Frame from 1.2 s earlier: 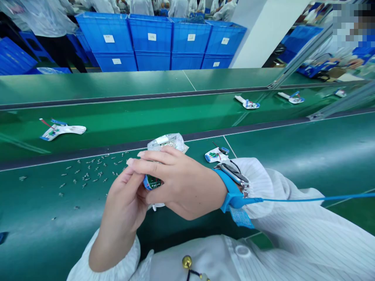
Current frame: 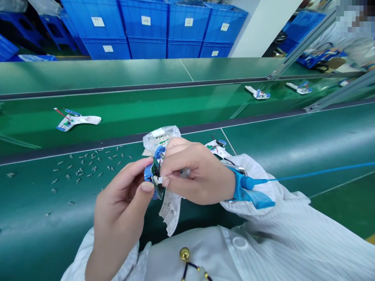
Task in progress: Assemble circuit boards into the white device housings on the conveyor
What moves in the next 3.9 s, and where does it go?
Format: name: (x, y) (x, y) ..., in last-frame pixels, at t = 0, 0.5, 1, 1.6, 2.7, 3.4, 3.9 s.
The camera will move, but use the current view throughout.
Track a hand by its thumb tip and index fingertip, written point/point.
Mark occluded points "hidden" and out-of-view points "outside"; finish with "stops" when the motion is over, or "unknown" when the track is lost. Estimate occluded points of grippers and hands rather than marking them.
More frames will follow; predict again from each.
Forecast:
white device housing: (172, 199) (183, 204) (184, 202) (178, 183) (179, 188) (218, 88) (218, 88)
green circuit board with blue frame: (155, 177) (157, 179) (156, 177) (156, 178) (161, 183) (217, 84) (217, 84)
white device housing with board and red wire: (77, 120) (77, 120) (77, 120) (77, 120) (77, 120) (77, 120) (120, 98)
left hand: (149, 179)/(147, 161) (155, 179)/(156, 161) (159, 180)/(164, 160) (163, 175)/(154, 159) (163, 182)/(156, 159) (170, 189)/(174, 173) (143, 173)/(147, 168)
right hand: (164, 173)/(179, 188) (168, 172)/(186, 188) (169, 172)/(188, 187) (165, 170)/(164, 181) (171, 175)/(163, 181) (168, 103)/(170, 99) (144, 115)/(145, 112)

